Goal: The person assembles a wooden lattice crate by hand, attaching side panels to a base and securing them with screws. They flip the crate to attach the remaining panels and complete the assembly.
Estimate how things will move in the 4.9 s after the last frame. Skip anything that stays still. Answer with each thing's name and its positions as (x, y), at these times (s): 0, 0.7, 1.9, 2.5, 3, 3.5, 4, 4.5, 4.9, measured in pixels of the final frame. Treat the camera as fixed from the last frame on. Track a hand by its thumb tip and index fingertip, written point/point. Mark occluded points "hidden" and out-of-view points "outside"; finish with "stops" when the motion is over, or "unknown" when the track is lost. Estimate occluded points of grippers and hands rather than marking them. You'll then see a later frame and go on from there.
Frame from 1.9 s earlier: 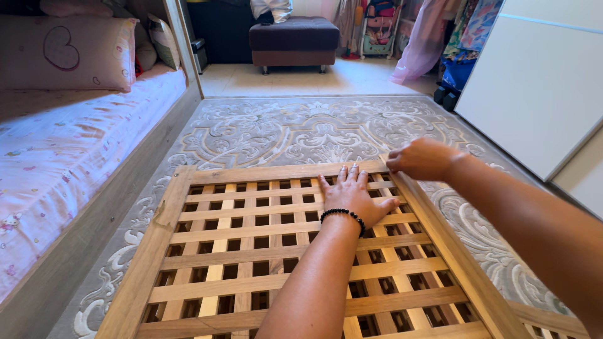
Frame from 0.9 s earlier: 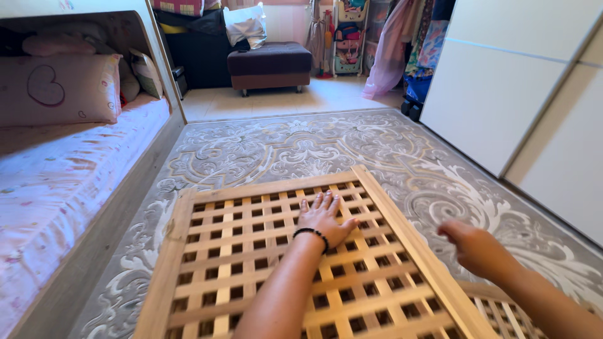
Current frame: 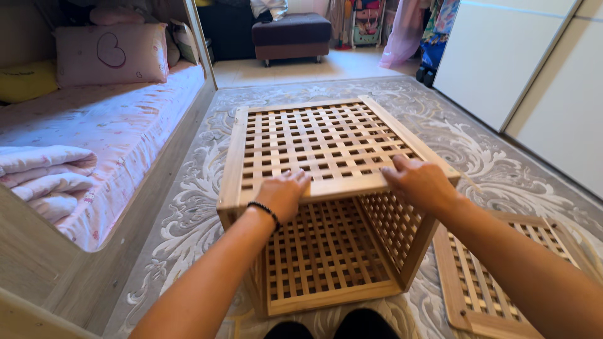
wooden lattice crate: (327, 198) (317, 170) (304, 114) (305, 112) (289, 121) stops
wooden lattice lid panel: (516, 275) (516, 275) (516, 275) (516, 275) (516, 275) (530, 302) (544, 297) (547, 243) (407, 223)
left hand: (292, 193)/(306, 177) (272, 80)/(275, 62) (288, 136)/(271, 111) (290, 123)/(276, 97) (396, 212)/(390, 199) (411, 249)/(403, 240) (399, 236)/(393, 226) (385, 205)/(380, 190) (349, 187)/(350, 142)
right hand: (393, 182)/(387, 171) (341, 243)/(343, 234) (332, 125)/(325, 108) (341, 107)/(337, 99) (470, 239)/(476, 245) (452, 325)/(480, 321) (479, 308)/(508, 304) (574, 250)/(575, 252) (461, 232)/(460, 233)

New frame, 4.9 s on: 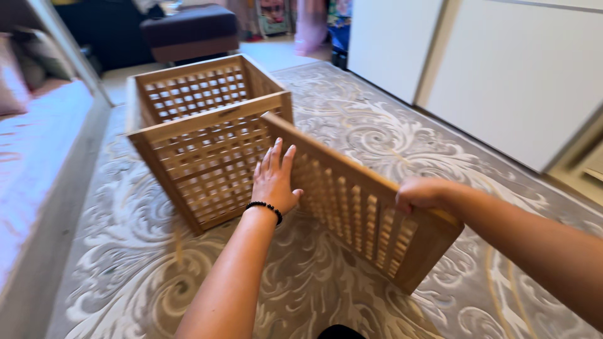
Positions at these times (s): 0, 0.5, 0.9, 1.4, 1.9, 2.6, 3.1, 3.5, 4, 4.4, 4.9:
wooden lattice lid panel: (356, 207) (296, 214) (301, 185) (292, 162) (284, 116) (212, 59) (199, 66) (196, 70) (199, 72) (202, 75) (203, 61)
left hand: (301, 193)/(292, 148) (282, 197)/(268, 182) (274, 169)/(250, 142) (213, 167)/(205, 170) (200, 174)/(195, 180) (127, 112)/(112, 126) (150, 120)/(139, 135) (151, 115)/(137, 126) (151, 118)/(136, 128) (164, 118)/(145, 113) (127, 139)/(120, 138)
right hand: (407, 210)/(406, 212) (384, 168)/(374, 164) (371, 212)/(376, 208) (373, 221)/(376, 218) (381, 192)/(380, 185) (311, 88)/(314, 95) (296, 96)/(309, 99) (293, 102)/(309, 102) (291, 103)/(307, 102) (300, 102)/(310, 108) (331, 159)/(335, 168)

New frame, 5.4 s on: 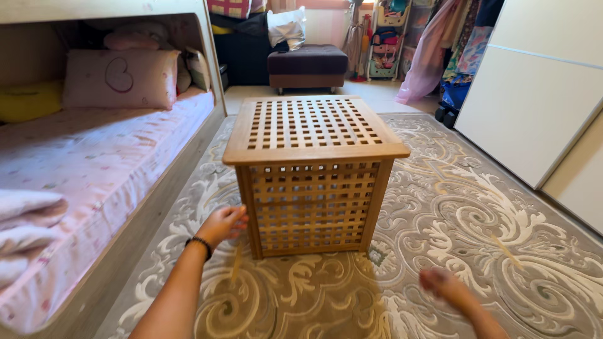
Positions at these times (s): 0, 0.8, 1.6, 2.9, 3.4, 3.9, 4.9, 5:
left hand: (242, 208)/(246, 215) (222, 209)/(234, 247) (216, 194)/(231, 234) (211, 187)/(229, 228) (203, 189)/(221, 229) (201, 192)/(220, 233) (207, 192)/(226, 233) (207, 192)/(226, 233)
right hand: (420, 270)/(421, 280) (429, 213)/(414, 264) (432, 211)/(412, 261) (442, 202)/(423, 253) stops

